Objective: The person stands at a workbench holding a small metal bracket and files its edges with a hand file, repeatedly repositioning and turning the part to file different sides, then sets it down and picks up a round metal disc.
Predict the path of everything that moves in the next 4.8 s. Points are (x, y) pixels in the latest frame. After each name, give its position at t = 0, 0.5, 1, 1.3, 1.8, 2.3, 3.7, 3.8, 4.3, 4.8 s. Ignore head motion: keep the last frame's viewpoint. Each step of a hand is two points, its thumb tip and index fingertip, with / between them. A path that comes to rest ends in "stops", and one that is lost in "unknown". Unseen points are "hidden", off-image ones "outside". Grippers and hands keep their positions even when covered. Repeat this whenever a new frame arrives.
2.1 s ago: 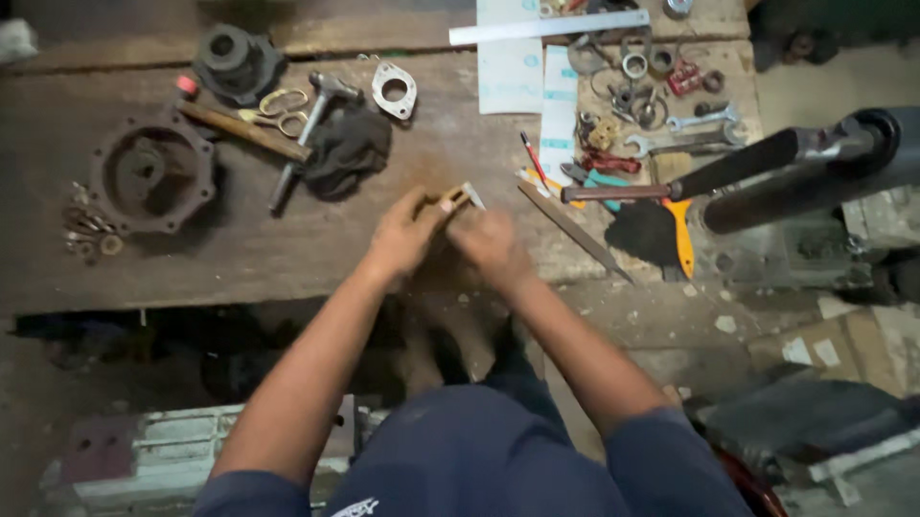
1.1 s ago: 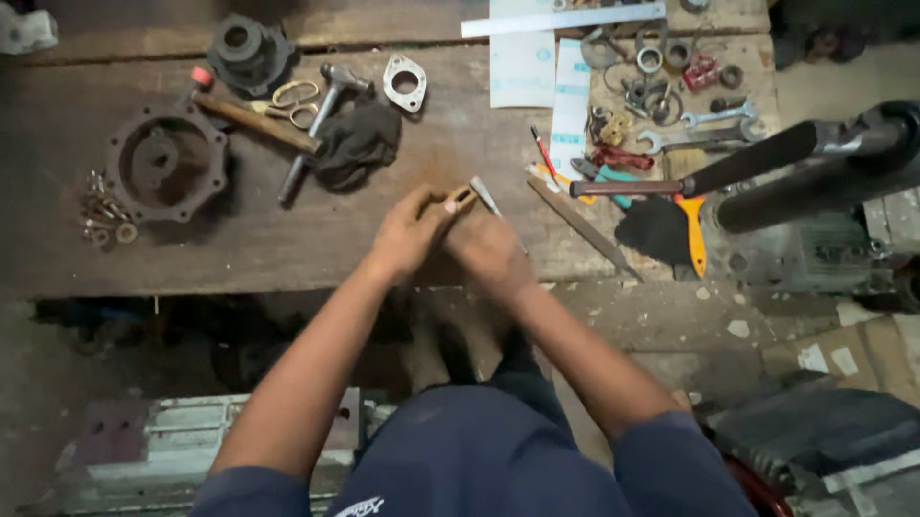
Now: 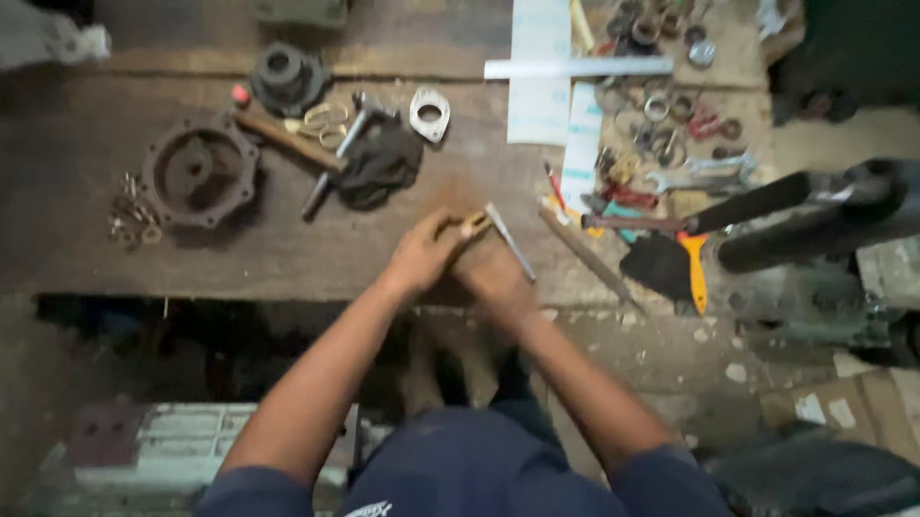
rusty slotted metal impeller disc: (467, 234) (465, 235) (468, 233) (468, 235) (445, 255) (433, 260) (437, 253) (439, 249) (450, 245) (452, 245)
left hand: (466, 230)/(463, 222) (468, 231)/(464, 223) (466, 230)/(463, 226) (469, 229)/(467, 223) (442, 251)/(450, 237) (442, 251)/(434, 250) (440, 240)/(435, 242) (439, 239)/(435, 240) (450, 237)/(446, 237) (451, 237)/(448, 238)
right hand: (478, 275)/(461, 254) (475, 277)/(462, 258) (477, 277)/(465, 254) (476, 275)/(466, 255) (487, 281)/(480, 265) (448, 308)/(428, 289) (434, 314)/(422, 302) (444, 302)/(432, 291) (462, 298)/(450, 275) (474, 276)/(458, 261)

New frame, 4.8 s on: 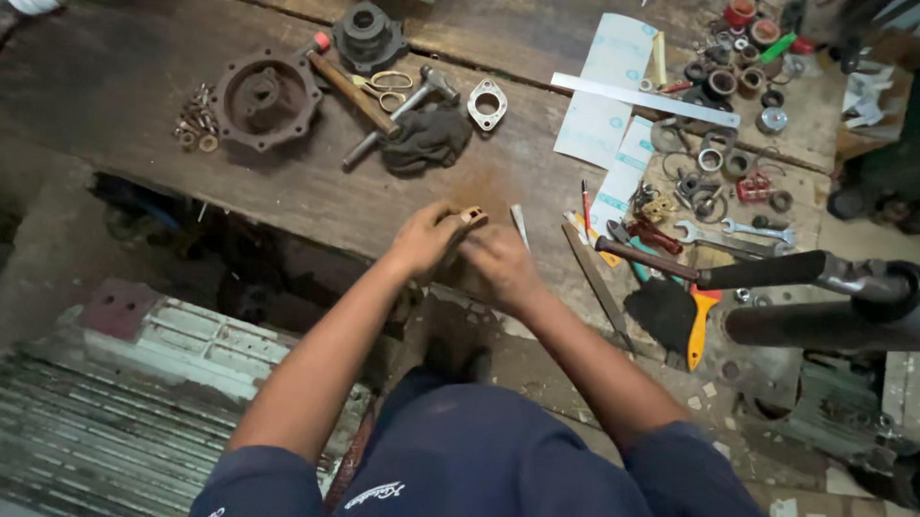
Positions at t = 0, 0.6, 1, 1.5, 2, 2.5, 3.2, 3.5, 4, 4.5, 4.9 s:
rusty slotted metal impeller disc: (464, 227) (466, 221) (470, 217) (468, 217) (471, 218) (470, 223) (470, 224) (461, 245) (453, 228) (448, 221) (448, 214)
small green-backed sandpaper piece: hidden hidden hidden hidden hidden hidden hidden (526, 260) (495, 321) hidden hidden
left hand: (465, 218)/(463, 220) (470, 210)/(463, 212) (473, 207)/(468, 207) (470, 209)/(467, 208) (475, 208)/(471, 208) (472, 209)/(470, 207) (473, 213)/(466, 217) (469, 223)/(464, 219) (450, 227)/(459, 211) (449, 214)/(450, 206) (447, 210)/(451, 204)
right hand: (474, 259)/(463, 239) (473, 259)/(471, 236) (471, 261)/(468, 236) (470, 271)/(465, 243) (474, 269)/(465, 241) (474, 274)/(463, 252) (482, 254)/(475, 234) (515, 261)/(514, 253) (486, 318)/(487, 307) (436, 270)/(420, 251) (425, 259)/(412, 238)

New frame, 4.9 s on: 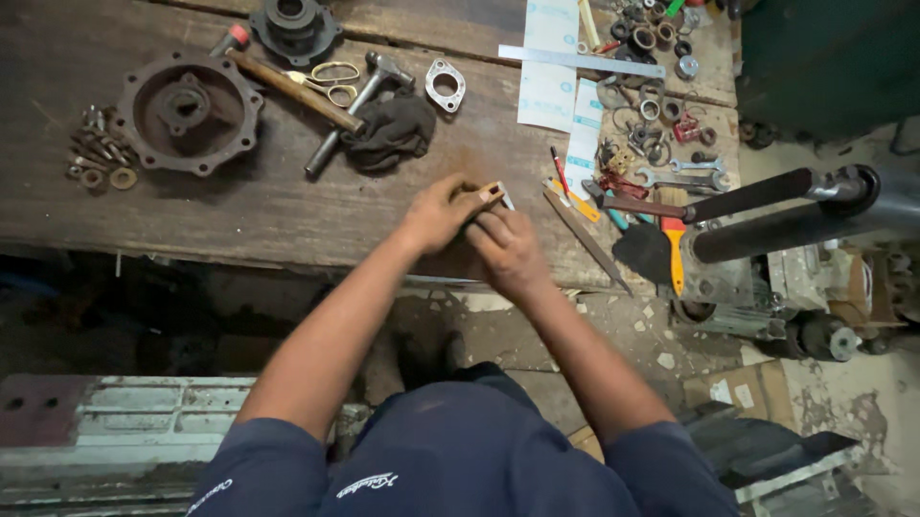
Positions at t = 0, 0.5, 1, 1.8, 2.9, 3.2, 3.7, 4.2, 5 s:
small green-backed sandpaper piece: hidden hidden hidden hidden hidden hidden (529, 219) (508, 231) hidden
right hand: (477, 251)/(463, 233) (485, 240)/(475, 226) (486, 241)/(475, 225) (496, 234)/(489, 213) (490, 237)/(489, 216) (489, 244)/(486, 220) (521, 217)/(522, 210) (501, 248)/(494, 228) (492, 253)/(484, 232)

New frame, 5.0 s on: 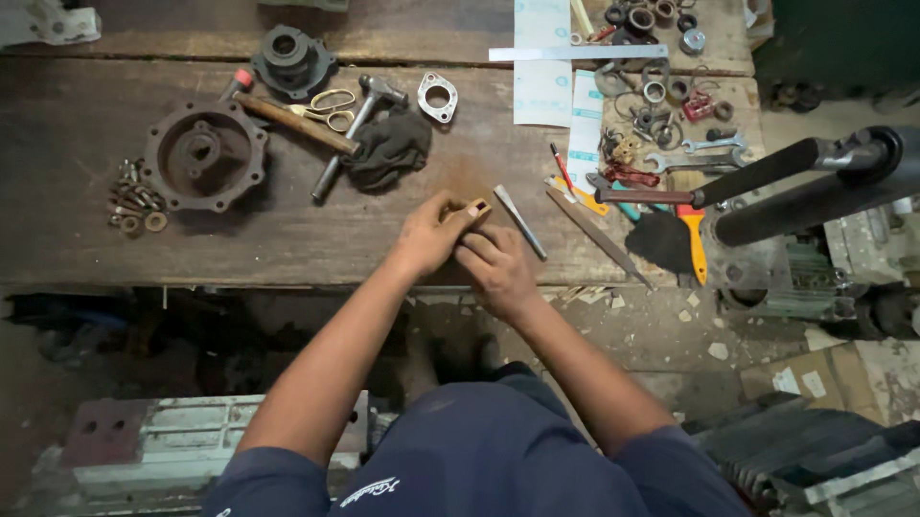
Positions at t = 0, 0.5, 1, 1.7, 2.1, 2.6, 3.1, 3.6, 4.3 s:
rusty slotted metal impeller disc: (469, 217) (465, 218) (460, 221) (454, 229) (449, 230) (449, 243) (450, 240) stops
small green-backed sandpaper piece: hidden hidden hidden (487, 225) (540, 277) (542, 285) (511, 264) (483, 217) (477, 201)
left hand: (475, 211)/(463, 210) (469, 212)/(458, 208) (464, 217)/(457, 209) (453, 222)/(449, 212) (453, 222)/(450, 205) (452, 223)/(422, 220) (453, 224)/(421, 220) (457, 212)/(436, 195) (449, 210)/(432, 195)
right hand: (478, 262)/(466, 241) (478, 256)/(468, 240) (480, 260)/(469, 237) (495, 241)/(488, 233) (532, 281)/(532, 275) (535, 289)/(533, 279) (509, 266)/(498, 243) (482, 260)/(471, 221) (470, 262)/(465, 217)

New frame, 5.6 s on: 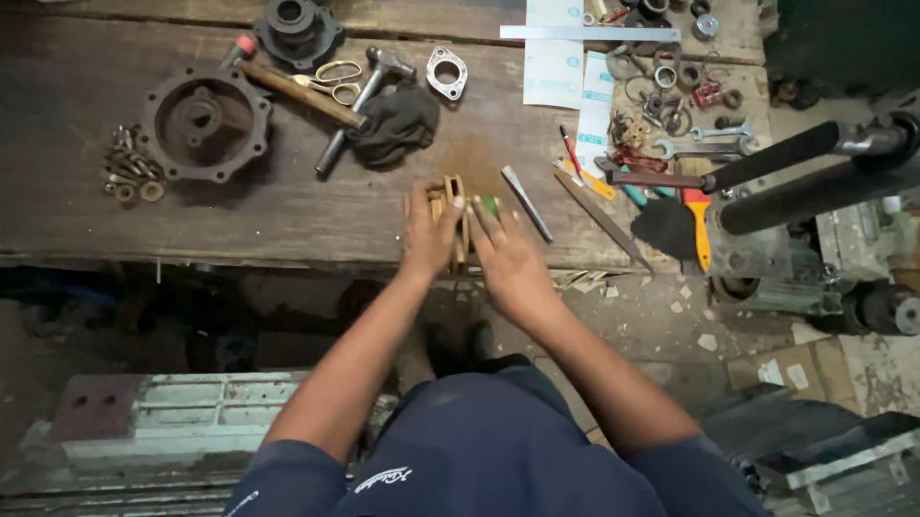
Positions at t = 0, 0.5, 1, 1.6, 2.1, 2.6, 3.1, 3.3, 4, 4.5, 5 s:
rusty slotted metal impeller disc: (454, 218) (455, 218) (457, 219) (449, 203) (463, 197) (457, 193) (459, 194) (456, 197) (452, 198) (447, 204) (464, 209)
small green-backed sandpaper piece: (489, 208) (480, 184) (489, 214) (498, 243) (487, 193) (486, 165) (493, 182) (488, 183) (487, 195) (478, 175) (494, 190)
left hand: (459, 200)/(439, 183) (458, 201)/(437, 184) (457, 200)/(438, 183) (446, 192)/(430, 173) (469, 197)/(448, 165) (464, 174)/(444, 160) (468, 187)/(446, 168) (462, 190)/(443, 170) (459, 188)/(440, 166) (451, 186)/(434, 171) (472, 207)/(451, 181)
right hand: (488, 238)/(471, 191) (482, 239)/(471, 197) (493, 266)/(479, 219) (515, 250)/(511, 243) (489, 239)/(487, 199) (488, 232)/(481, 178) (485, 245)/(477, 182) (482, 241)/(472, 183) (484, 244)/(469, 186) (479, 246)/(467, 185) (486, 251)/(478, 192)

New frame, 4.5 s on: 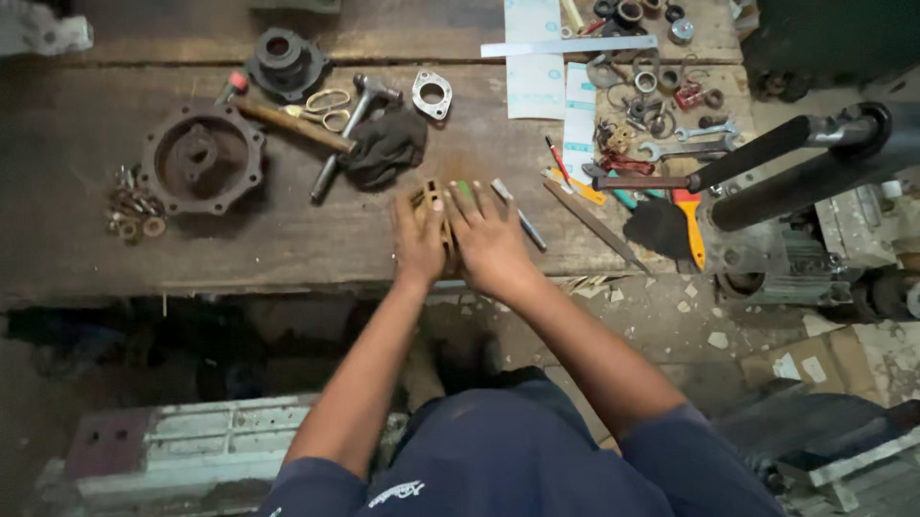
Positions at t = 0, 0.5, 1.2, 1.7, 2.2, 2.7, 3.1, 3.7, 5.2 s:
rusty slotted metal impeller disc: (436, 221) (452, 225) (447, 203) (447, 200) (447, 203) (451, 208) (450, 211) (457, 221) (444, 214)
small green-backed sandpaper piece: (463, 191) (480, 204) (481, 199) (470, 165) (483, 199) (477, 177) (485, 198) hidden (481, 209)
left hand: (438, 204)/(422, 190) (458, 222)/(437, 199) (455, 203)/(430, 172) (449, 182)/(429, 159) (452, 191)/(431, 167) (455, 197)/(434, 173) (455, 203)/(435, 175) (464, 223)/(443, 188) (450, 202)/(432, 177)
right hand: (469, 260)/(453, 201) (477, 264)/(464, 207) (482, 246)/(469, 203) (469, 229)/(460, 181) (479, 229)/(468, 179) (469, 248)/(463, 192) (479, 258)/(470, 194) (478, 253)/(465, 195) (479, 261)/(466, 200)

